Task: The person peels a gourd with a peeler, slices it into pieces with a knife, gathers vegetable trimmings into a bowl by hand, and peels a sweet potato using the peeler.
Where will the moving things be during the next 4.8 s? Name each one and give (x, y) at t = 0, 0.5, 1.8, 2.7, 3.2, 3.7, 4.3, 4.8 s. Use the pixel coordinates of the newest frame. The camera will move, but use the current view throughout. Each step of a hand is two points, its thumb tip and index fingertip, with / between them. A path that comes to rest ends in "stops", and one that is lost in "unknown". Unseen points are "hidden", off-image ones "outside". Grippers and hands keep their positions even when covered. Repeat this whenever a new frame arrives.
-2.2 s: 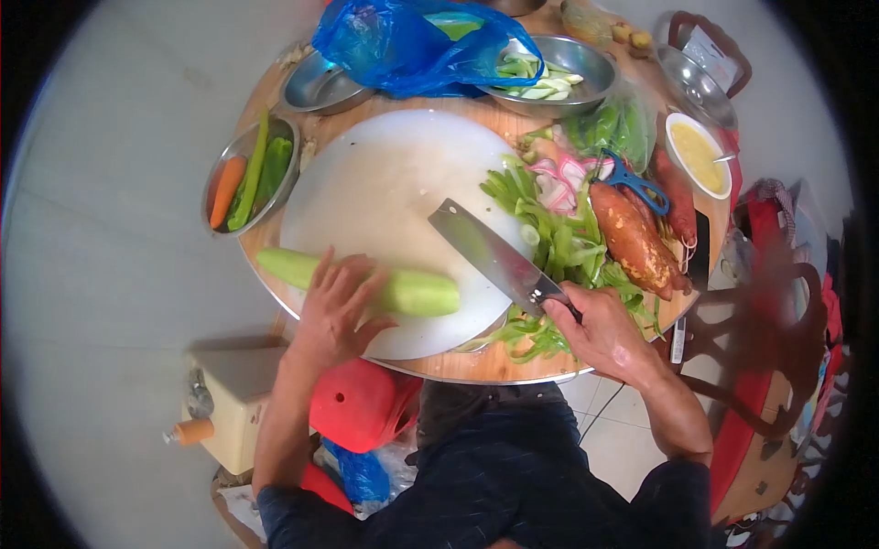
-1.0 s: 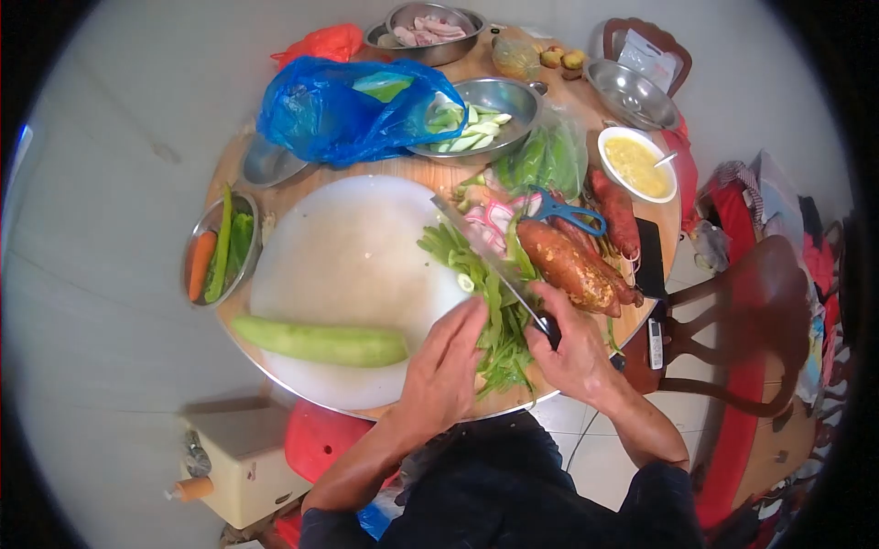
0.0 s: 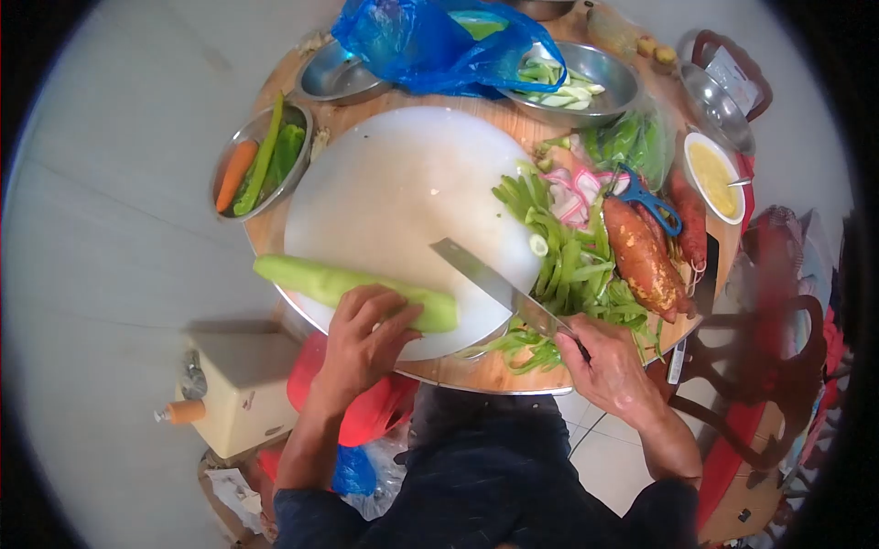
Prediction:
steel cleaver knife: (503, 290) (443, 302) (434, 316) (462, 249) (422, 296) (443, 311) (440, 332) (444, 261)
peeled pale green gourd: (357, 291) (355, 288) (352, 307) (367, 296) (363, 309) (365, 327) (366, 330) (366, 301)
left hand: (411, 335)/(416, 308) (420, 334)/(419, 308) (392, 343)/(410, 320) (364, 312)/(386, 267) (384, 342)/(391, 305) (371, 351)/(383, 321) (373, 349)/(385, 322) (364, 315)/(381, 272)
right hand: (561, 341)/(565, 330) (505, 337)/(502, 318) (498, 358)/(515, 355) (515, 302)/(530, 304) (492, 334)/(503, 328) (522, 347)/(528, 338) (501, 365)/(510, 360) (503, 300)/(516, 306)

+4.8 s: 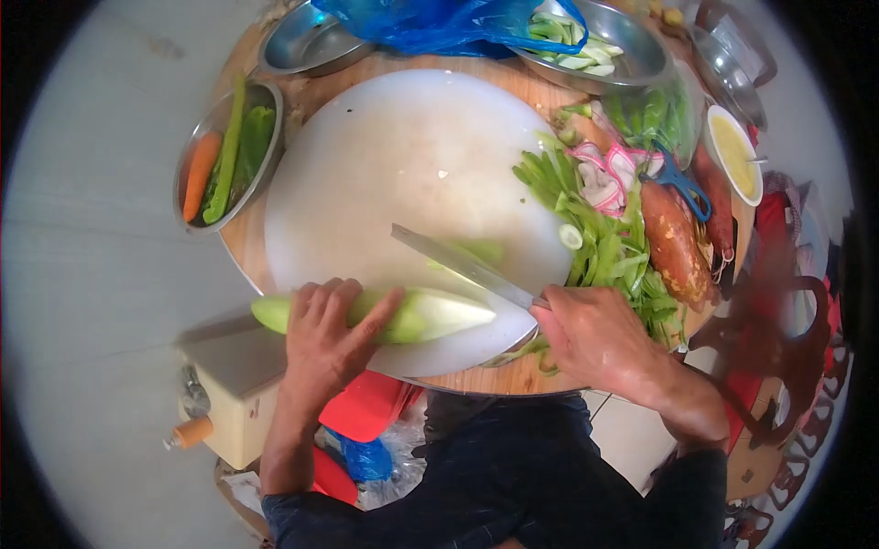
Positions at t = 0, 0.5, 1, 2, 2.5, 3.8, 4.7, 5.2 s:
steel cleaver knife: (467, 266) (435, 309) (449, 319) (458, 276) (432, 311) (457, 301) (451, 315) (426, 329)
peeled pale green gourd: (374, 316) (370, 327) (370, 344) (371, 326) (365, 327) (370, 332) (374, 330) (375, 351)
left hand: (374, 333)/(391, 287) (386, 360)/(398, 324) (377, 365)/(391, 348) (373, 344)/(393, 316) (372, 354)/(393, 323) (364, 356)/(370, 300) (379, 353)/(389, 313) (383, 372)/(383, 341)
right hand: (542, 313)/(554, 316) (524, 344)/(542, 340) (537, 349)/(550, 344) (541, 318)/(560, 322) (521, 358)/(535, 352) (538, 345)/(545, 340) (536, 354)/(544, 349) (519, 370)/(534, 368)

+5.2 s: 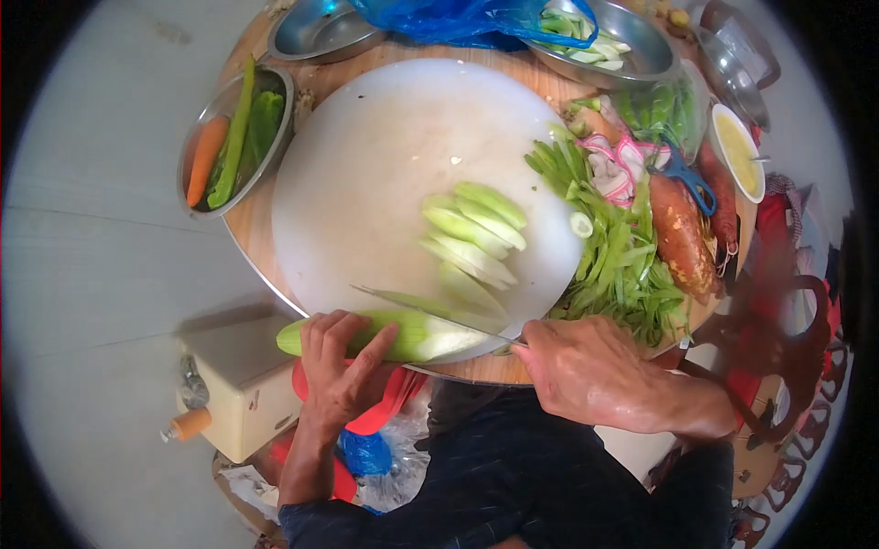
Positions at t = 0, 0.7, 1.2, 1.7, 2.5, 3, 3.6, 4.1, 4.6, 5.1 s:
steel cleaver knife: (439, 313) (465, 259) (449, 293) (441, 310) (473, 255) (434, 291) (443, 311) (460, 327) (453, 264) (473, 296)
peeled pale green gourd: (385, 336) (390, 303) (383, 315) (382, 333) (393, 307) (387, 315) (390, 339) (390, 340) (403, 312) (403, 314)
left hand: (392, 359)/(395, 326) (398, 338)/(409, 289) (396, 341)/(412, 308) (400, 363)/(399, 331) (393, 334)/(405, 296) (386, 338)/(409, 310) (400, 362)/(404, 336) (392, 359)/(386, 306) (391, 338)/(403, 305) (385, 339)/(402, 310)
right hand: (534, 355)/(548, 353) (547, 305)/(565, 308) (541, 324)/(552, 321) (529, 341)/(548, 340) (549, 300)/(568, 301) (523, 323)/(545, 322) (535, 348)/(552, 343) (558, 362)/(565, 351) (540, 304)/(562, 306) (547, 318)/(561, 317)

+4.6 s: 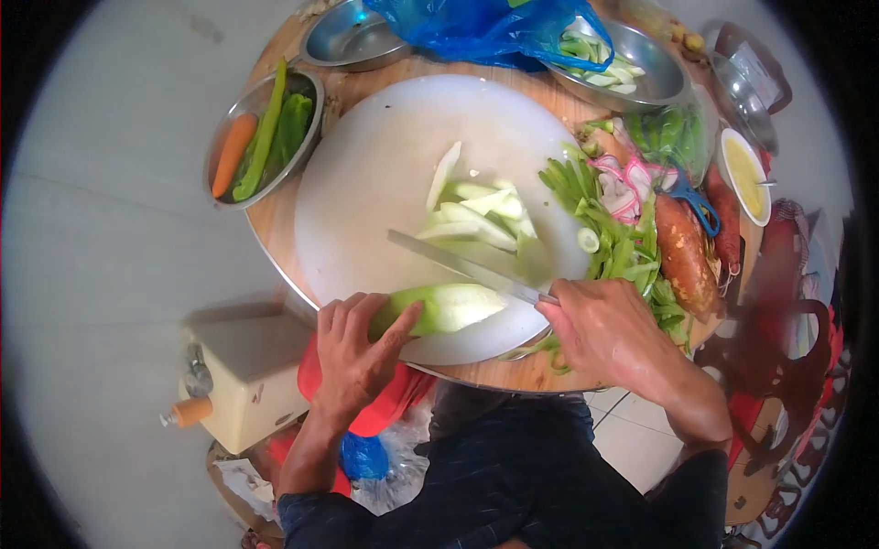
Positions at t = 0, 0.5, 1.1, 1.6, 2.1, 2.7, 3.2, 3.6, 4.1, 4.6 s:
steel cleaver knife: (467, 268) (483, 300) (449, 312) (480, 280) (433, 299) (442, 314) (463, 306) (458, 293) (468, 318) (439, 330)
peeled pale green gourd: (416, 312) (416, 313) (414, 331) (414, 315) (415, 319) (414, 337) (414, 335) (426, 328) (424, 334) (421, 349)
left hand: (402, 336)/(417, 304) (396, 337)/(416, 309) (404, 356)/(407, 326) (395, 333)/(401, 292) (399, 344)/(410, 313) (393, 357)/(403, 331) (388, 356)/(397, 310) (394, 354)/(412, 324) (396, 353)/(411, 333) (405, 366)/(418, 362)
right hand: (546, 309)/(567, 313) (552, 325)/(565, 325) (535, 345)/(552, 345) (551, 315)/(567, 315) (526, 325)/(537, 322) (525, 341)/(546, 340) (535, 332)/(557, 331) (536, 326)/(555, 327) (538, 345)/(562, 344) (528, 361)/(547, 358)

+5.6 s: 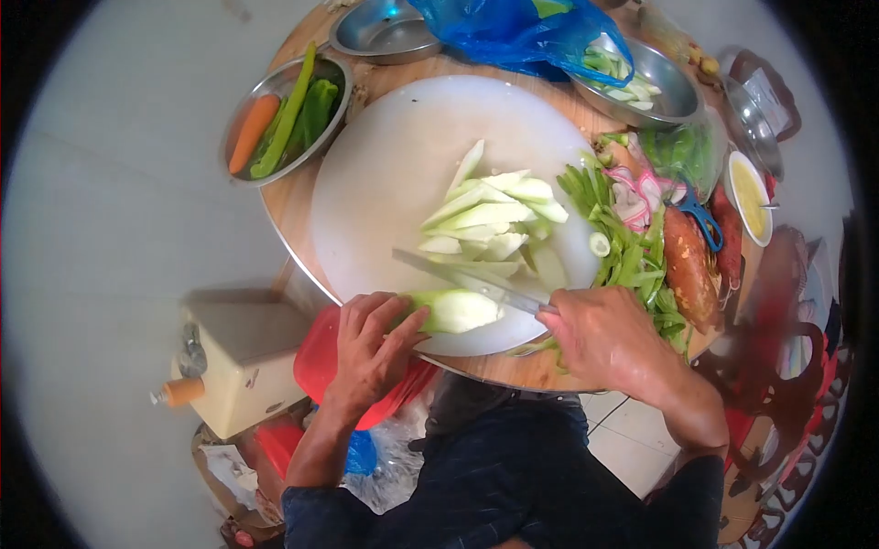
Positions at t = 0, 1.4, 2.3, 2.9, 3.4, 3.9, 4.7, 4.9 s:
steel cleaver knife: (471, 281) (462, 322) (447, 298) (486, 280) (443, 293) (467, 309) (440, 310) (430, 311)
peeled pale green gourd: (446, 312) (431, 334) (440, 319) (440, 307) (432, 315) (428, 320) (435, 324) (436, 322)
left hand: (421, 336)/(424, 309) (418, 351)/(418, 314) (414, 347)/(427, 319) (421, 325)/(430, 293) (410, 347)/(424, 319) (411, 355)/(422, 326) (424, 353)/(438, 327) (424, 353)/(437, 325)
right hand: (545, 321)/(563, 321) (554, 356)/(564, 353) (526, 325)/(546, 325) (552, 308)/(569, 311) (521, 321)/(543, 318) (538, 333)/(558, 331) (517, 339)/(539, 338) (514, 338)/(530, 335)

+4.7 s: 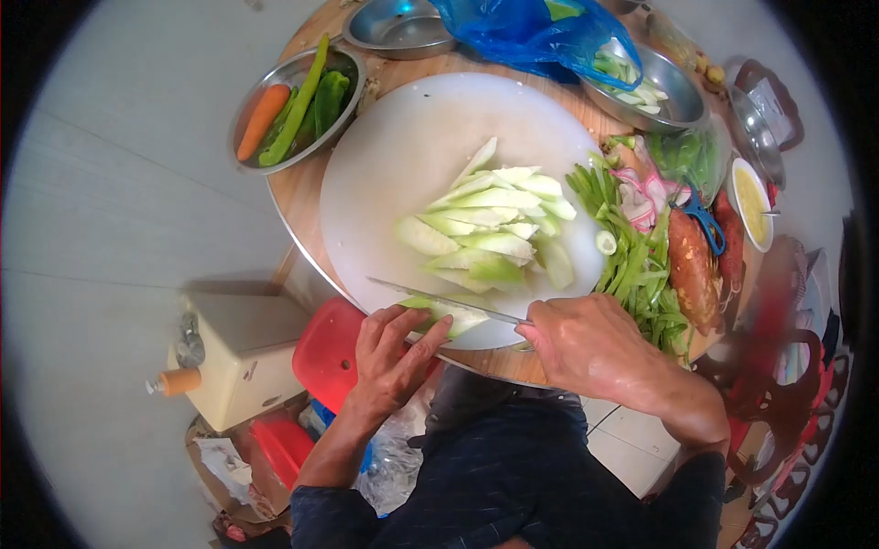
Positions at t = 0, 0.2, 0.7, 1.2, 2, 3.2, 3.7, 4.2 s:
steel cleaver knife: (450, 301) (440, 302) (481, 291) (445, 312) (460, 314) (486, 312) (445, 316) (473, 315)
peeled pale green gourd: (444, 316) (444, 314) (439, 331) (439, 326) (445, 333) (457, 323) (454, 328) (446, 333)
left hand: (431, 345)/(447, 318) (430, 345)/(446, 317) (425, 355)/(435, 335) (437, 358)/(452, 335) (419, 346)/(430, 320) (430, 350)/(449, 326) (432, 350)/(449, 333) (431, 346)/(443, 333)
right hand: (527, 331)/(547, 331) (523, 330)/(539, 328) (550, 327)/(568, 330) (528, 344)/(545, 345) (542, 344)/(549, 339) (555, 340)/(570, 337) (525, 351)/(541, 347) (541, 346)/(559, 347)

